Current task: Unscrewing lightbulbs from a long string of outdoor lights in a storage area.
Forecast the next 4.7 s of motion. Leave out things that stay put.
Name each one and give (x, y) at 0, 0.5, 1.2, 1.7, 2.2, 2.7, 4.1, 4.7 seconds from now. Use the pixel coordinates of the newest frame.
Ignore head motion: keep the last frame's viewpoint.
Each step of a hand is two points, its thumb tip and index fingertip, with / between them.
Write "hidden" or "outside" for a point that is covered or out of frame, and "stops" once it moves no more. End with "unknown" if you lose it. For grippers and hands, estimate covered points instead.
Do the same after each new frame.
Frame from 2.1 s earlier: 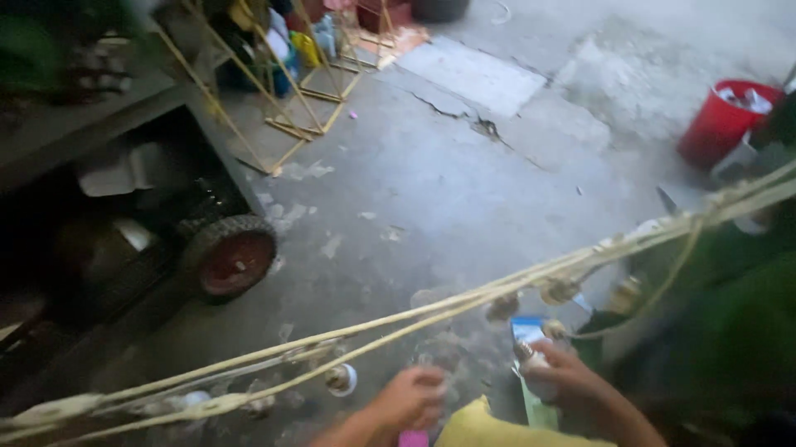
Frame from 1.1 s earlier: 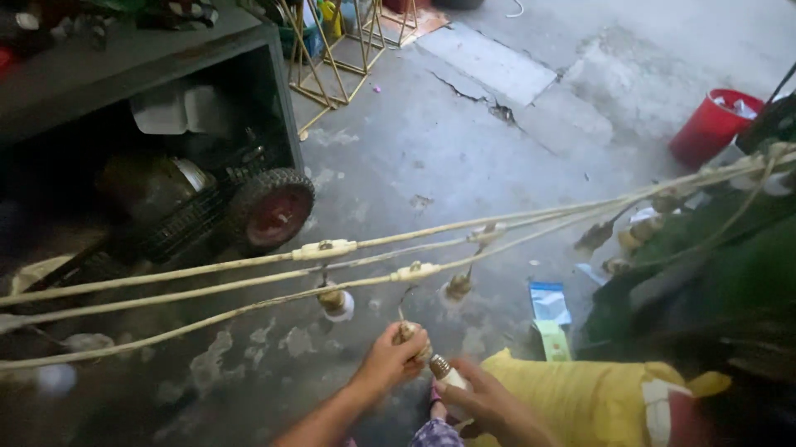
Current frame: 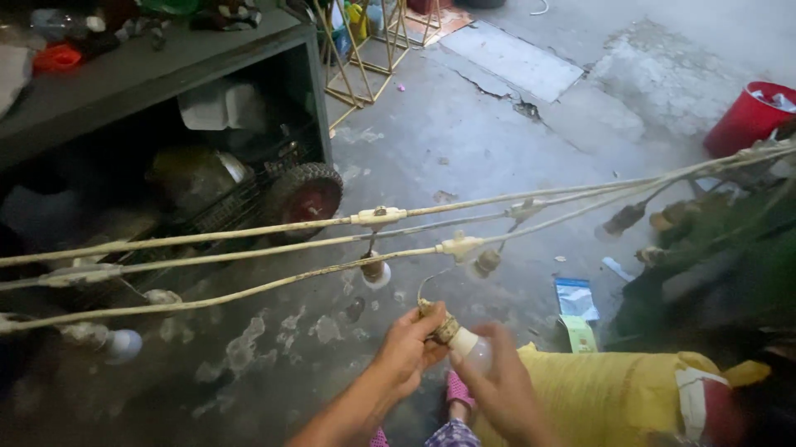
white light bulb: (473, 350) (467, 344) (456, 348) (452, 355) (416, 364) (411, 332) (440, 293) (440, 293)
hanging cream bulb socket: (442, 325) (434, 320) (431, 323) (435, 332) (412, 326) (407, 307) (449, 289) (449, 289)
left hand: (440, 310)/(445, 315) (430, 302)/(437, 311) (425, 306)/(433, 313) (434, 314)/(439, 322) (430, 328)/(425, 321) (424, 317)/(420, 300) (213, 399)/(212, 406) (227, 383)/(230, 390)
right hand: (460, 348)/(474, 333) (464, 341)/(473, 327) (468, 334)/(461, 339) (439, 362)/(448, 345) (440, 358)/(443, 340) (500, 368)/(495, 368) (425, 356)/(426, 357) (374, 396)/(379, 383)

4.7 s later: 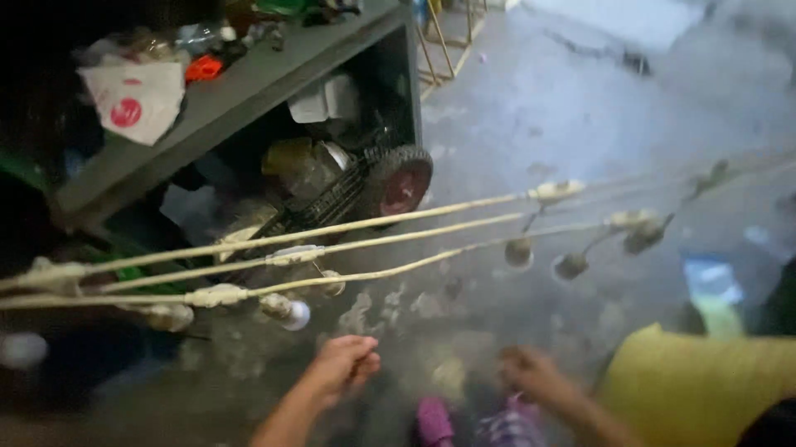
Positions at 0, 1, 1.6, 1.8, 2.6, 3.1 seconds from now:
white light bulb: (519, 260) (508, 350) (536, 334) (528, 339) (535, 342) (549, 349)
hanging cream bulb socket: (519, 250) (517, 305) (530, 301) (526, 297) (530, 298) (527, 303)
left hand: (368, 344)/(370, 350) (519, 277)/(533, 284) (542, 292)/(541, 293) (536, 282)/(534, 280) (535, 275)/(536, 275) (537, 285)/(531, 282)
right hand: (503, 367)/(503, 356) (532, 323)/(496, 324) (520, 327)/(510, 325) (535, 319)/(517, 320) (547, 321)/(522, 321) (520, 349)/(544, 342)

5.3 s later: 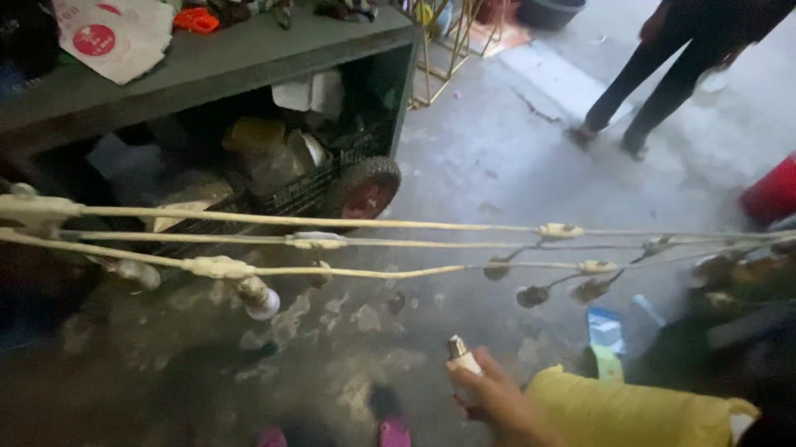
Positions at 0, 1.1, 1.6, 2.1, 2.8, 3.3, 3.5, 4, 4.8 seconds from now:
white light bulb: (464, 365) (223, 355) (219, 344) (212, 352) (221, 354) (211, 376) (233, 350) (256, 311) outside
hanging cream bulb socket: (134, 272) (180, 321) (170, 319) (172, 316) (164, 326) (168, 330) (187, 323) (222, 288) outside
right hand: (454, 368)/(456, 363) (167, 364)/(193, 348) (167, 359)/(204, 328) (177, 355)/(197, 345) (171, 355)/(196, 340) (183, 349)/(173, 361) (181, 358)/(199, 339) (229, 328)/(250, 301) (194, 358)/(222, 334)

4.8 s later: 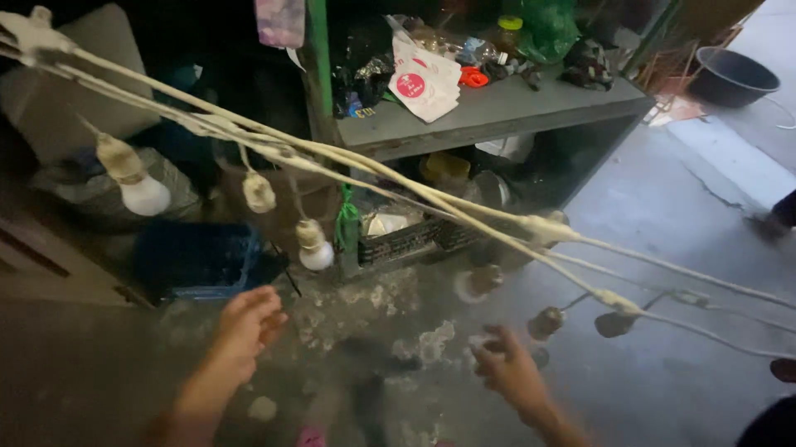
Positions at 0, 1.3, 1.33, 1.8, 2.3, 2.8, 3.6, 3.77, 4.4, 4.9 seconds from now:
left hand: (276, 301)/(275, 295) (71, 220)/(67, 212) (68, 213)/(63, 206) outside outside outside outside outside outside outside
right hand: (474, 346)/(481, 331) (305, 386)/(307, 391) (304, 387)/(306, 392) (175, 353)/(180, 363) outside outside outside outside outside outside

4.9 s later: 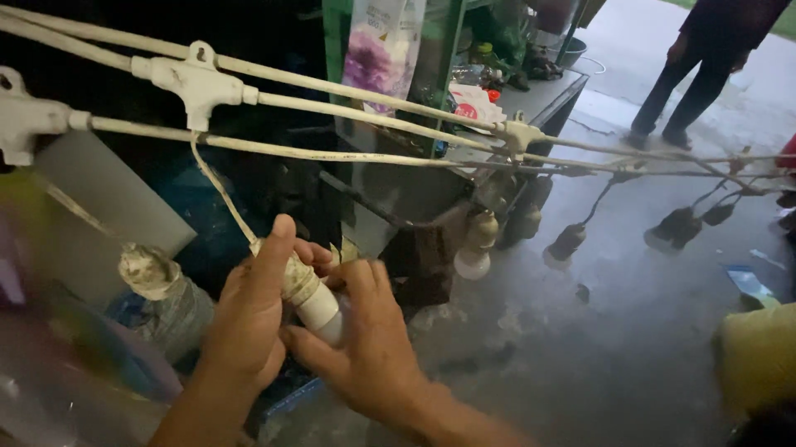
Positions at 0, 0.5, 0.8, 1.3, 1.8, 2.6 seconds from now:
white light bulb: (323, 314) (312, 306) (331, 299) (454, 360) (617, 428) (555, 305)
hanging cream bulb socket: (292, 277) (290, 276) (270, 265) (221, 247) hidden hidden
hanging cream bulb socket: (527, 222) (527, 222) (527, 222) (527, 222) (527, 222) (518, 257)
left hand: (275, 226)/(304, 257) (264, 227)/(296, 257) (250, 220)/(280, 245) (382, 299)/(388, 318) (505, 262)/(461, 230) (516, 233)/(517, 244)
right hand: (292, 329)/(321, 275) (282, 321)/(302, 256) (312, 313)/(340, 285) (443, 361)/(447, 340) (617, 428)/(592, 392) (555, 291)/(537, 288)

